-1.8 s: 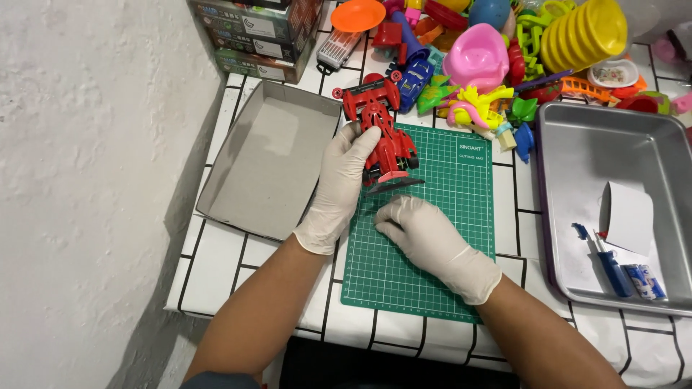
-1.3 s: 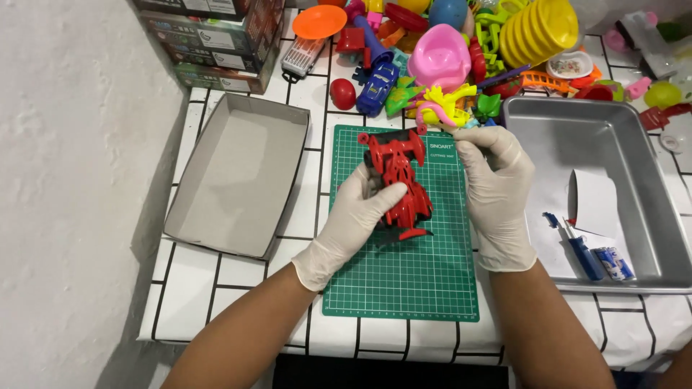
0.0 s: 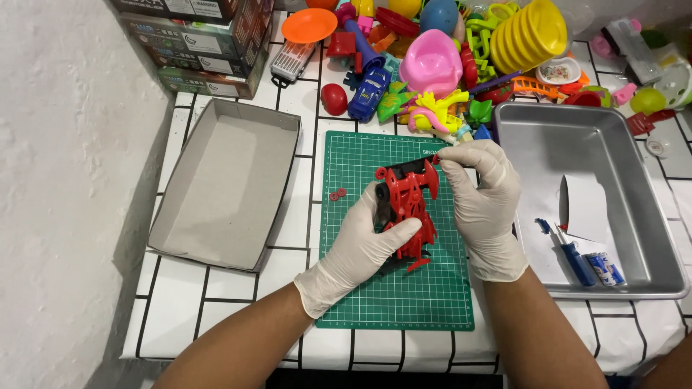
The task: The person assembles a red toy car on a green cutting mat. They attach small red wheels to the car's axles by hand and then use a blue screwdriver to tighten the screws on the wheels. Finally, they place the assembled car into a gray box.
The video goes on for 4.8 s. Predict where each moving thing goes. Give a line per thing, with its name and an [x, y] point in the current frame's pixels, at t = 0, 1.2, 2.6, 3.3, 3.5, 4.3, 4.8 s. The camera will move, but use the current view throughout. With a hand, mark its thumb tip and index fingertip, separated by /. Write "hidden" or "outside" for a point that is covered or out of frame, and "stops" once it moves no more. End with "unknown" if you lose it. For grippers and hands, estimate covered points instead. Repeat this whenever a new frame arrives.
red toy car: [408, 211] [409, 206] [407, 206] [403, 201] [406, 203] [405, 200] [318, 144]
small red roller wheel: [342, 192] [342, 192] [342, 192] [342, 192] [342, 192] [342, 192] [363, 183]
left hand: [425, 220]/[407, 201] [422, 231]/[403, 215] [416, 230]/[400, 213] [415, 225]/[393, 209] [419, 227]/[399, 209] [415, 224]/[398, 204] [329, 139]/[315, 114]
right hand: [440, 156]/[443, 151] [443, 157]/[446, 163] [444, 158]/[443, 164] [442, 159]/[446, 159] [443, 159]/[444, 161] [445, 157]/[444, 153] [357, 204]/[358, 195]

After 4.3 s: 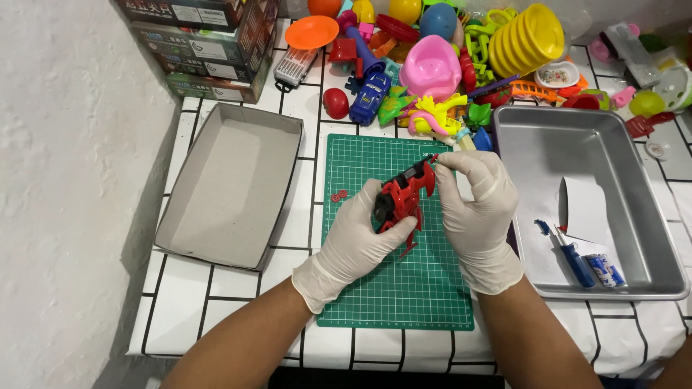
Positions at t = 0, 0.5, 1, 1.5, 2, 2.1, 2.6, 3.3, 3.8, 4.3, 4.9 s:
red toy car: [403, 201] [319, 146] [331, 152] [329, 155] [325, 154] [325, 154] [326, 155] [327, 155] [336, 160] stops
small red roller wheel: [343, 193] [363, 184] [383, 174] [403, 165] [386, 186] [385, 187] [382, 187] [380, 189] [384, 201] [387, 194] [390, 191]
left hand: [413, 224]/[396, 205] [329, 141]/[316, 117] [341, 150]/[327, 121] [337, 149]/[327, 131] [327, 146]/[322, 134] [327, 147]/[324, 135] [329, 145]/[326, 134] [329, 144]/[326, 136] [334, 148]/[332, 145] [339, 145]/[336, 134] [339, 145]/[331, 131]
right hand: [442, 159]/[441, 155] [357, 206]/[358, 197] [349, 191]/[344, 181] [404, 166]/[406, 150] [387, 193]/[388, 173] [387, 193]/[387, 174] [386, 192]/[385, 174] [383, 196]/[383, 176] [390, 206]/[382, 189] [392, 206]/[388, 180] [390, 194]/[391, 184]

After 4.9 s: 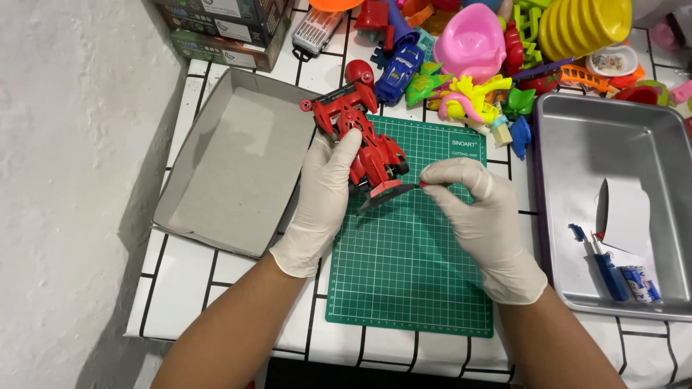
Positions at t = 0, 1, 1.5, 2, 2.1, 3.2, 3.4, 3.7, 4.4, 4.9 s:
red toy car: [360, 143] [359, 141] [358, 141] [356, 138] [355, 139] [339, 111] [342, 111] [349, 116] [350, 123] [350, 126]
small red roller wheel: [424, 185] [415, 188] [415, 187] [414, 186] [414, 186] [414, 123] [415, 115] [420, 118] [419, 123] [419, 124]
small red roller wheel: hidden hidden hidden hidden hidden [373, 189] [373, 192] [381, 189] [405, 180] [398, 185]
left hand: [368, 128]/[359, 110] [366, 128]/[359, 107] [363, 131]/[354, 108] [362, 129]/[354, 109] [363, 129]/[353, 108] [355, 126]/[328, 104] [362, 129]/[330, 103] [372, 139]/[341, 106] [376, 142]/[344, 113] [375, 144]/[348, 122]
right hand: [420, 187]/[423, 176] [414, 194]/[413, 176] [409, 195]/[415, 176] [409, 192]/[412, 172] [406, 194]/[412, 173] [378, 192]/[374, 187] [379, 192]/[374, 188] [373, 195]/[376, 188] [401, 188]/[405, 167] [394, 192]/[398, 172]

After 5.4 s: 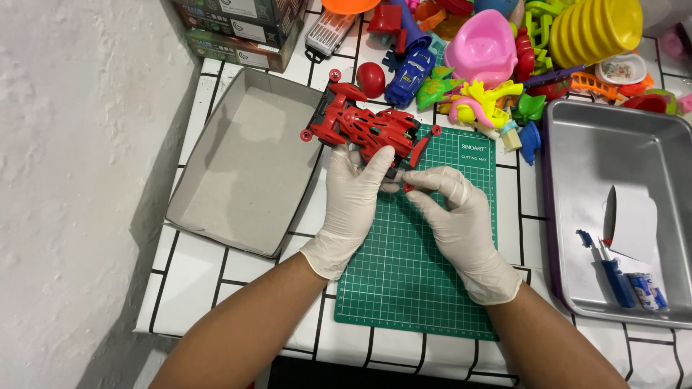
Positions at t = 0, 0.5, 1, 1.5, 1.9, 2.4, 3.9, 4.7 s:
red toy car: [365, 128] [350, 118] [360, 120] [362, 120] [370, 126] [435, 194] [451, 217] [449, 217]
small red roller wheel: [436, 130] [419, 120] [429, 144] [430, 146] [438, 160] [461, 256] hidden hidden
small red roller wheel: [408, 187] [394, 177] [385, 191] [384, 192] [384, 199] [398, 250] [426, 280] [423, 279]
left hand: [390, 148]/[364, 126] [375, 136]/[352, 120] [375, 135]/[362, 120] [376, 135]/[366, 121] [385, 141]/[376, 126] [446, 206]/[439, 170] [474, 248]/[455, 179] [470, 247]/[457, 176]
right hand: [406, 195]/[410, 176] [406, 197]/[416, 189] [374, 237]/[374, 235] [371, 236]/[376, 232] [387, 230]/[387, 224] [481, 171]/[482, 166] [456, 163]/[456, 160] [455, 164]/[457, 162]

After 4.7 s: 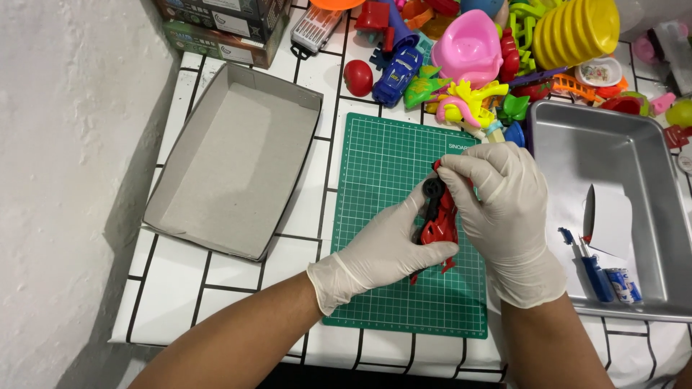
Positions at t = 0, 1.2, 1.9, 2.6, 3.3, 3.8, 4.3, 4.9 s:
red toy car: [438, 217] [440, 219] [441, 220] [442, 218] [439, 216] [361, 124] [358, 127] [364, 131]
small red roller wheel: [413, 280] [412, 282] [414, 282] [414, 280] [414, 278] [363, 198] [356, 199] [356, 200]
left hand: [459, 248]/[445, 176] [460, 251]/[446, 177] [460, 251]/[447, 181] [458, 250]/[444, 175] [459, 244]/[450, 180] [367, 133]/[369, 111] [363, 132]/[348, 102] [361, 132]/[354, 108]
right hand: [443, 164]/[446, 162] [446, 166]/[447, 164] [442, 165]/[445, 167] [449, 165]/[451, 159] [447, 163]/[447, 158] [394, 247]/[395, 241] [360, 247]/[359, 242] [357, 242]/[363, 243]

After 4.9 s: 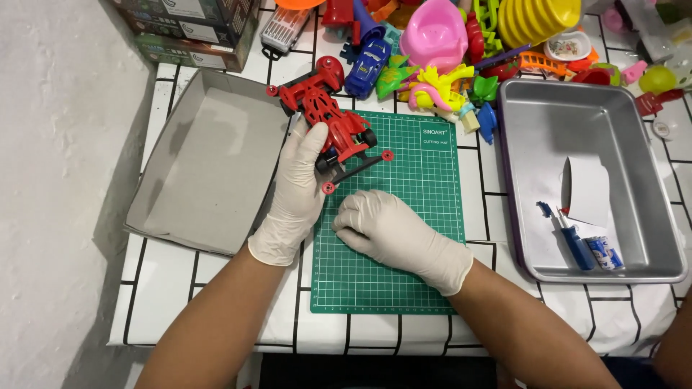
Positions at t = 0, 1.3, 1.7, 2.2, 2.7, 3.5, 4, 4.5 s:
red toy car: [330, 121] [362, 147] stops
small red roller wheel: [387, 156] [411, 187] [408, 186] stops
small red roller wheel: [329, 188] [356, 211] stops
left hand: [325, 121]/[320, 100] [373, 152]/[361, 124] [374, 149]/[361, 124] [374, 152]/[356, 124] [373, 150]/[352, 122] [369, 147]/[349, 115] [372, 155]/[361, 116] [373, 156]/[365, 123]
right hand: [336, 230]/[343, 230] [422, 183]/[417, 178] [418, 185]/[413, 181] [416, 185]/[410, 180] [415, 190]/[414, 184] [410, 187]/[413, 184] [417, 191]/[416, 180] [415, 195]/[417, 185]

